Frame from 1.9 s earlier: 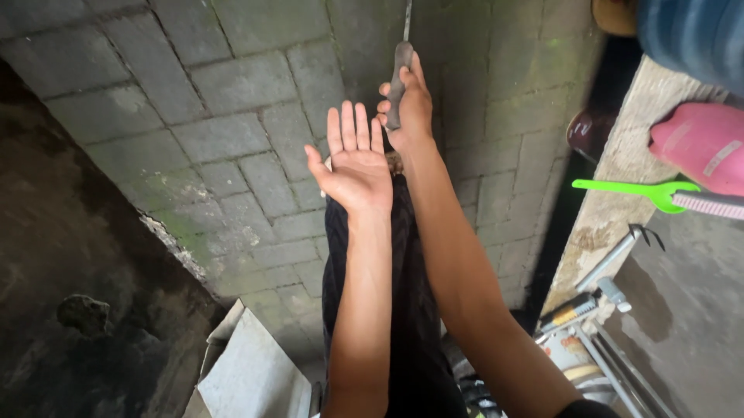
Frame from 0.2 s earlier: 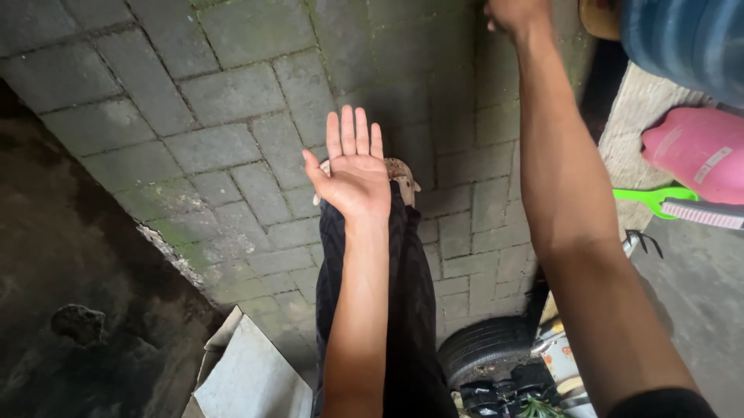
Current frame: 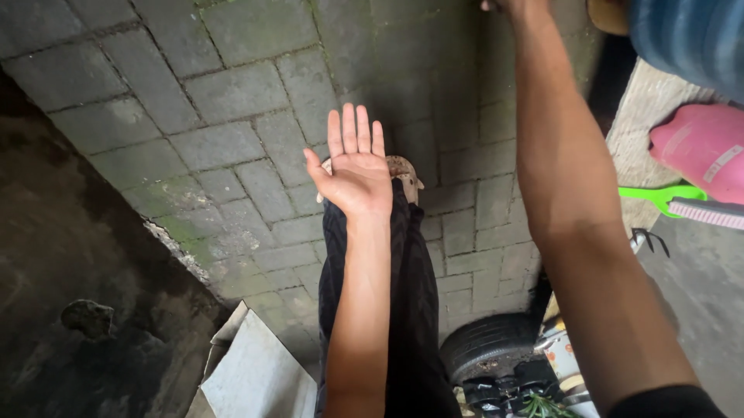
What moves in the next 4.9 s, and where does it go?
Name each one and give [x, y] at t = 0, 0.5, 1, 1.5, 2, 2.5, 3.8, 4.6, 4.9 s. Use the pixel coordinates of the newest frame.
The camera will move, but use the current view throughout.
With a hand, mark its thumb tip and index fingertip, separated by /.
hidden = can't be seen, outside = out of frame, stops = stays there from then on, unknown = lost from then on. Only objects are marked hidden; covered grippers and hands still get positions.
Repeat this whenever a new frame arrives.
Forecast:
small metal hand rake with dark handle: hidden [473, 8] [465, 23] [458, 38] [447, 38] hidden hidden [485, 73] [495, 79]
left hand: [304, 153]/[332, 112] [306, 152]/[335, 110] [309, 150]/[338, 110] [311, 149]/[340, 110] stops
right hand: outside/[478, 4] [475, 8]/[469, 8] [448, 0]/[442, 12] [454, 66]/[468, 39] [443, 54]/[453, 35] [451, 41]/[454, 37] [489, 103]/[507, 67] [484, 115]/[500, 80] [492, 107]/[511, 74]

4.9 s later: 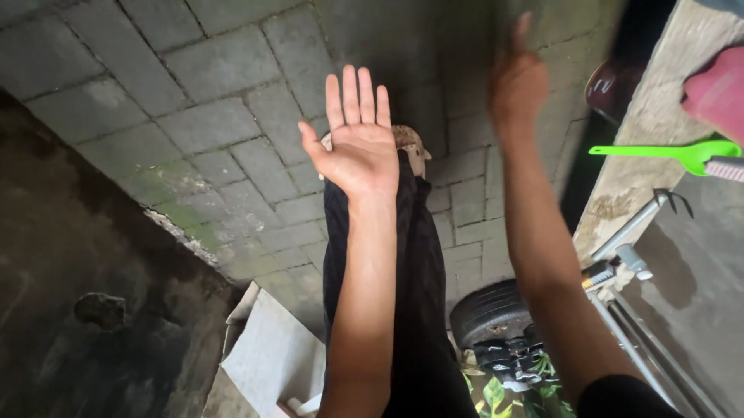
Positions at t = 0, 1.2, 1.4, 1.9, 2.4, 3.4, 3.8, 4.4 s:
small metal hand rake with dark handle: [503, 23] [458, 23] [456, 25] [476, 165] [468, 156] [433, 52] [446, 81] [371, 194]
left hand: [297, 122]/[330, 72] [295, 124]/[328, 72] [284, 135]/[325, 85] [57, 381]/[108, 337] outside outside outside unknown
right hand: [499, 58]/[521, 15] [460, 70]/[476, 27] [460, 82]/[476, 47] [488, 232]/[487, 237] [477, 204]/[473, 215] [419, 77]/[418, 97] [432, 113]/[429, 140] [349, 195]/[346, 211]

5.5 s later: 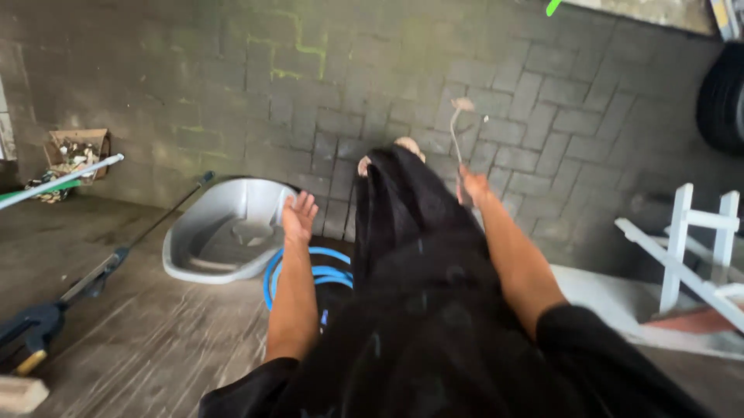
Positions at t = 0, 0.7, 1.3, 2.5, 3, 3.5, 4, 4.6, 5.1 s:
small metal hand rake with dark handle: [457, 149] [413, 97] [410, 62] [409, 61] [404, 63] [399, 66] [392, 84] [392, 77] hidden
left hand: [286, 195]/[291, 190] [357, 111]/[356, 110] [355, 115]/[358, 112] [350, 119]/[360, 113] [350, 121]/[361, 115] [347, 119]/[360, 112] [345, 124]/[359, 116] [345, 127]/[359, 117] [341, 130]/[354, 118]
right hand: [459, 167]/[457, 183] [418, 115]/[423, 118] [407, 62]/[408, 62] [405, 65]/[411, 62] [400, 69]/[404, 59] [397, 73]/[403, 57] [391, 111]/[396, 95] [389, 53]/[388, 59] unknown

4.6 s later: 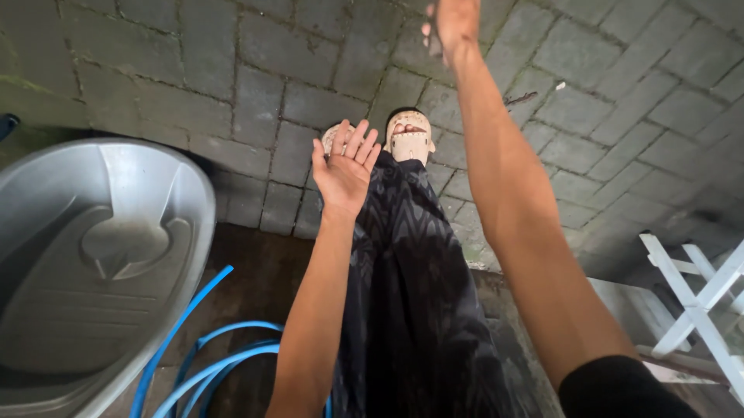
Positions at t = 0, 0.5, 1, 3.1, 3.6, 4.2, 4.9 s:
small metal hand rake with dark handle: [435, 42] hidden hidden hidden hidden [411, 22] [387, 31]
left hand: [314, 141]/[348, 120] [304, 148]/[339, 122] [311, 152]/[347, 128] [304, 158]/[338, 132] [301, 155]/[336, 127] [300, 161]/[333, 131] [298, 167]/[332, 135]

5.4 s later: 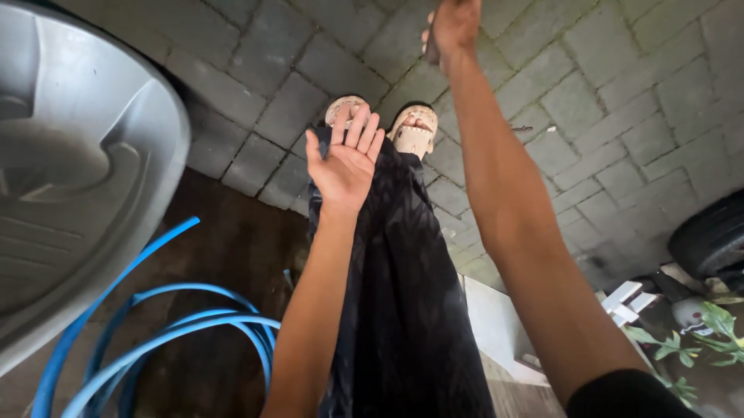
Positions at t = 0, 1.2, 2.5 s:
small metal hand rake with dark handle: [432, 46] [421, 27] [425, 36]
right hand: outside/[442, 3] [418, 23]/[426, 20] [415, 49]/[428, 35]

